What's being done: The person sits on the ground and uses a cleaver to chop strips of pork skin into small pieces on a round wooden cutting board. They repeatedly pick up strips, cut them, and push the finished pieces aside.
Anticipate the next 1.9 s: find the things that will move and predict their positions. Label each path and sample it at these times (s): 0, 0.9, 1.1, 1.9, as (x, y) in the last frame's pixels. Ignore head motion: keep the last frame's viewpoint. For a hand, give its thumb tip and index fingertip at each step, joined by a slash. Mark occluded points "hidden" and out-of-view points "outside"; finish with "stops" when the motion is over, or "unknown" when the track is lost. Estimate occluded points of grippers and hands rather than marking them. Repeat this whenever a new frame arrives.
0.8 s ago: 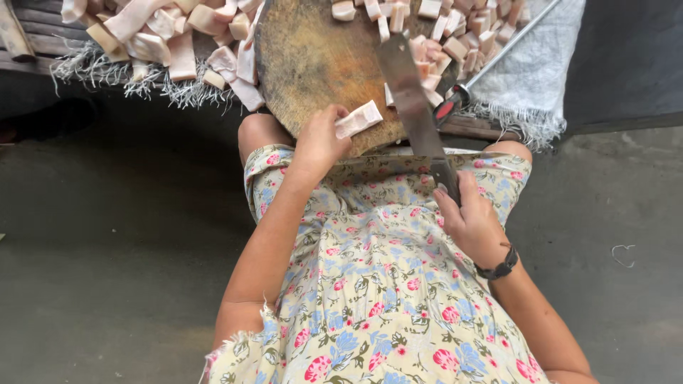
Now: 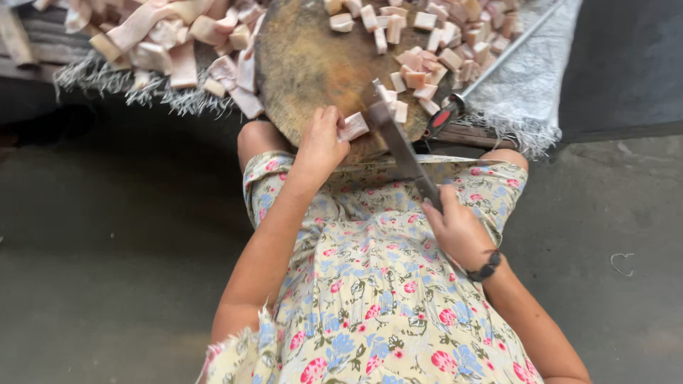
steel cleaver with dark handle: (401, 149) (416, 96) (384, 145) (378, 135)
pale pork skin strip: (353, 127) (353, 119) (347, 130) (338, 130)
right hand: (423, 198)/(436, 181) (427, 196)/(439, 179) (414, 201)/(428, 182) (410, 196)/(414, 193)

